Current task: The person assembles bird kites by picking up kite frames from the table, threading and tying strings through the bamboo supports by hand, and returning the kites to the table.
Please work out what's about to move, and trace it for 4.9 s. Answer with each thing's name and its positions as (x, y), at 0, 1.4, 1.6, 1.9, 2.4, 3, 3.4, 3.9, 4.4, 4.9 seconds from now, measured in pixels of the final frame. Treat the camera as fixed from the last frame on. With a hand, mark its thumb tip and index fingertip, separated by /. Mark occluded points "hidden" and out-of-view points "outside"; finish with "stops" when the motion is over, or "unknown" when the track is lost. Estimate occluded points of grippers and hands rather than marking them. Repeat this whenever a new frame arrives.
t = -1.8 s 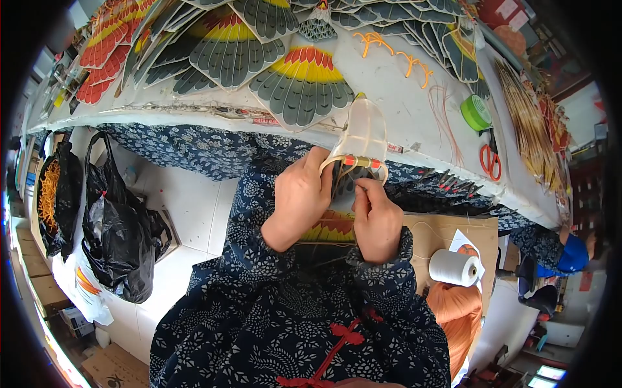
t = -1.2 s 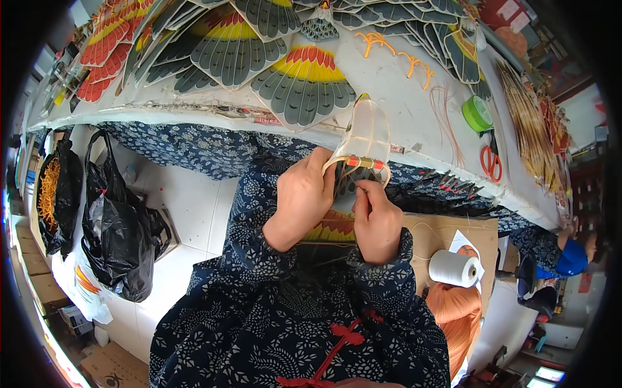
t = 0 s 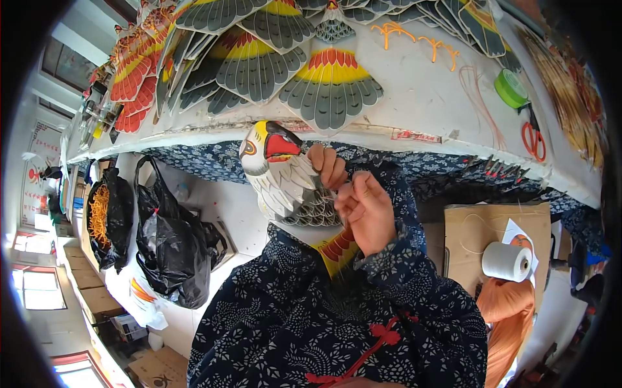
grey eagle kite body with yellow and red tail band: (303, 199) (295, 203) (296, 203) (296, 203) (365, 164) (382, 181) (378, 171) (379, 171) (372, 160) (370, 165)
long sewing needle: (335, 193) hidden hidden hidden hidden hidden hidden (382, 175) (384, 162) (405, 80)
thin reddish string: (328, 191) hidden (320, 201) (319, 203) (349, 193) (379, 183) (373, 168) (376, 166) (381, 165) hidden
left hand: (302, 162)/(316, 166) (299, 169)/(307, 175) (300, 170)/(308, 175) (303, 170)/(313, 176) (343, 139)/(343, 122) (368, 148)/(367, 138) (360, 141)/(359, 135) (361, 141)/(358, 135) (374, 168)/(377, 154) (376, 148)/(377, 141)

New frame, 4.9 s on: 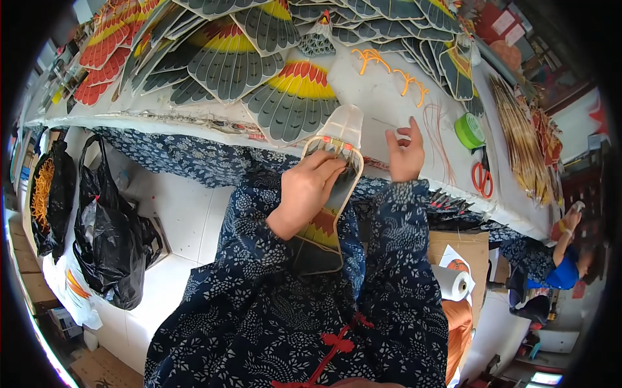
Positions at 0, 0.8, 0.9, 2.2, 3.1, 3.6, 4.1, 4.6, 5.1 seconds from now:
grey eagle kite body with yellow and red tail band: (330, 186) (336, 177) (339, 176) (334, 180) (329, 185) (337, 185) (342, 188) stops
thin reddish string: hidden hidden hidden (345, 175) (332, 178) (329, 178) stops
left hand: (338, 171)/(341, 164) (350, 168)/(353, 159) (351, 168)/(354, 160) (334, 179)/(333, 177) (327, 188)/(328, 183) (324, 187)/(324, 182) (325, 186)/(325, 178) (325, 186)/(328, 179) (324, 188)/(324, 187)
right hand: (393, 131)/(400, 124) (370, 156)/(367, 150) (370, 156)/(368, 150) (351, 179)/(353, 176) (338, 181)/(339, 178) (335, 183)/(337, 177) (335, 185)/(337, 183) (336, 184)/(332, 182) (333, 187)/(331, 182)

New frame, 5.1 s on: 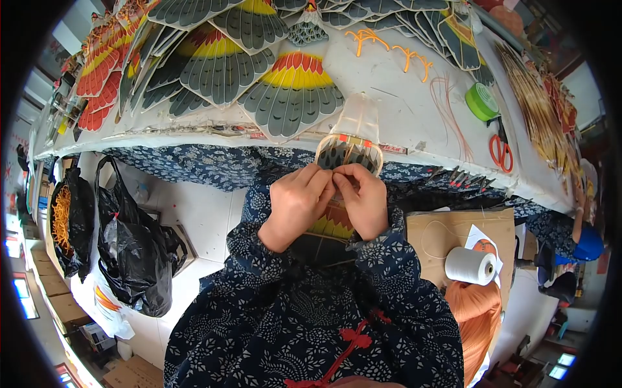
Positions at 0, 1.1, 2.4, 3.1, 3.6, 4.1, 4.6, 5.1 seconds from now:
grey eagle kite body with yellow and red tail band: (342, 180) (327, 136) outside outside outside stops
thin reddish string: (332, 173) (326, 105) hidden hidden hidden hidden hidden hidden
thin reddish string: hidden hidden hidden hidden hidden hidden (442, 98) (396, 165)
left hand: (328, 181)/(327, 179) (297, 129)/(296, 135) (246, 91)/(240, 107) (249, 92)/(243, 106) (243, 96)/(242, 110) (259, 202)/(246, 187) (309, 252)/(307, 230) (327, 220)/(332, 211)
right hand: (339, 178)/(337, 173) (400, 227)/(377, 223) outside outside (391, 85)/(396, 83) (381, 89)/(387, 88) (452, 120)/(458, 121) (401, 168)/(403, 168)

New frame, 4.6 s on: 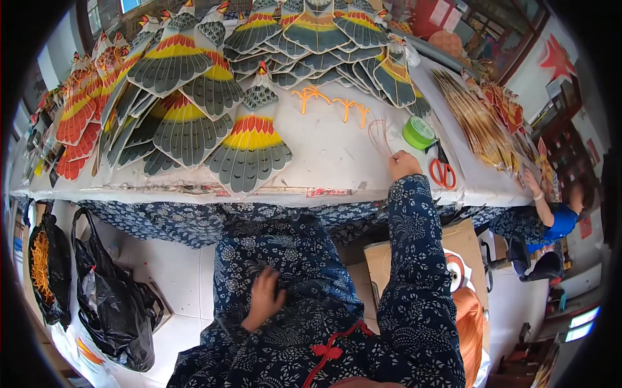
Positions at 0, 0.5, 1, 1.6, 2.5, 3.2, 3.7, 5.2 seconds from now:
grey eagle kite body with yellow and red tail band: (253, 137) (253, 137) (253, 137) (253, 137) (253, 137) (253, 137) (250, 137) (262, 226)
long sewing needle: hidden hidden (287, 223) (304, 243) (301, 248) (298, 252) (305, 239) hidden
thin reddish string: (379, 139) (340, 204) (282, 262) (307, 245) (300, 249) (294, 252) (307, 256) hidden
left hand: (280, 292)/(275, 272) (290, 258)/(294, 251) (276, 226)/(286, 223) (301, 248)/(298, 248) unknown
right hand: (390, 156)/(396, 155) (345, 206)/(346, 206) (280, 291)/(282, 289) (313, 247)/(307, 240) unknown

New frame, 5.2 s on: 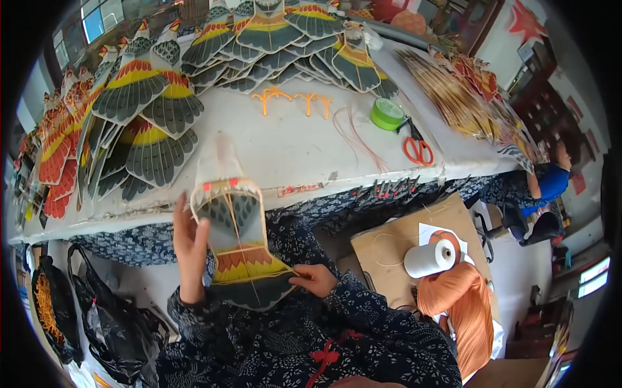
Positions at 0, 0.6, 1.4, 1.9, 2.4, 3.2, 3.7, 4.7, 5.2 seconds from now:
grey eagle kite body with yellow and red tail band: (236, 233) (271, 236) (270, 236) (267, 235) (264, 236) (262, 238) (227, 225) (216, 270) (199, 278)
long sewing needle: hidden (282, 223) hidden hidden hidden hidden hidden (230, 255) (209, 274)
thin reddish string: hidden (281, 289) hidden hidden hidden hidden hidden (246, 242) (205, 277)
left hand: (202, 214)/(198, 200) (250, 227)/(247, 210) (250, 231)/(248, 212) (249, 235)/(244, 213) (247, 237)/(242, 215) (245, 237)/(240, 216) (209, 218)/(208, 205) (193, 245)/(210, 238) (184, 252)/(193, 255)
right hand: (292, 278)/(292, 273) (294, 231)/(293, 222) (283, 228)/(282, 221) (274, 228)/(273, 222) (269, 228)/(269, 222) (266, 229)/(265, 223) (263, 223)/(257, 219) (245, 244)/(240, 247) (225, 279)/(216, 274)

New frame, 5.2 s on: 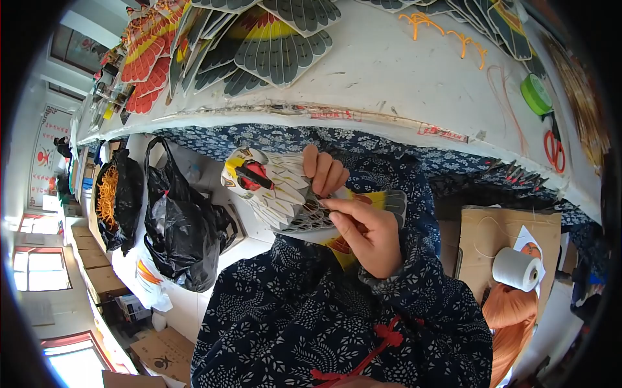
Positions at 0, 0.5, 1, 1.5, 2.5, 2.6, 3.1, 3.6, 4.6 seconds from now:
grey eagle kite body with yellow and red tail band: (301, 201) (301, 202) (307, 202) (386, 172) (380, 172) (384, 173) (380, 169) (378, 169) (385, 175)
long sewing needle: (319, 201) (316, 205) hidden hidden hidden hidden (375, 185) (393, 178) (391, 175)
thin reddish string: (313, 204) (311, 207) (349, 195) (385, 183) (373, 170) (376, 170) (369, 179) (375, 177) (382, 170)
left hand: (293, 165)/(305, 171) (302, 171)/(306, 176) (309, 170)/(327, 172) (369, 139)/(371, 134) (357, 148)/(356, 141) (361, 151)/(361, 143) (354, 147)/(354, 141) (354, 150)/(353, 142) (364, 162)/(366, 151)
right hand: (337, 214)/(327, 204) (333, 219)/(322, 205) (362, 214)/(337, 199) (413, 144)/(395, 130) (396, 182)/(402, 165) (394, 176)/(399, 160) (394, 187)/(396, 184) (399, 189)/(398, 180) (395, 187)/(398, 178)

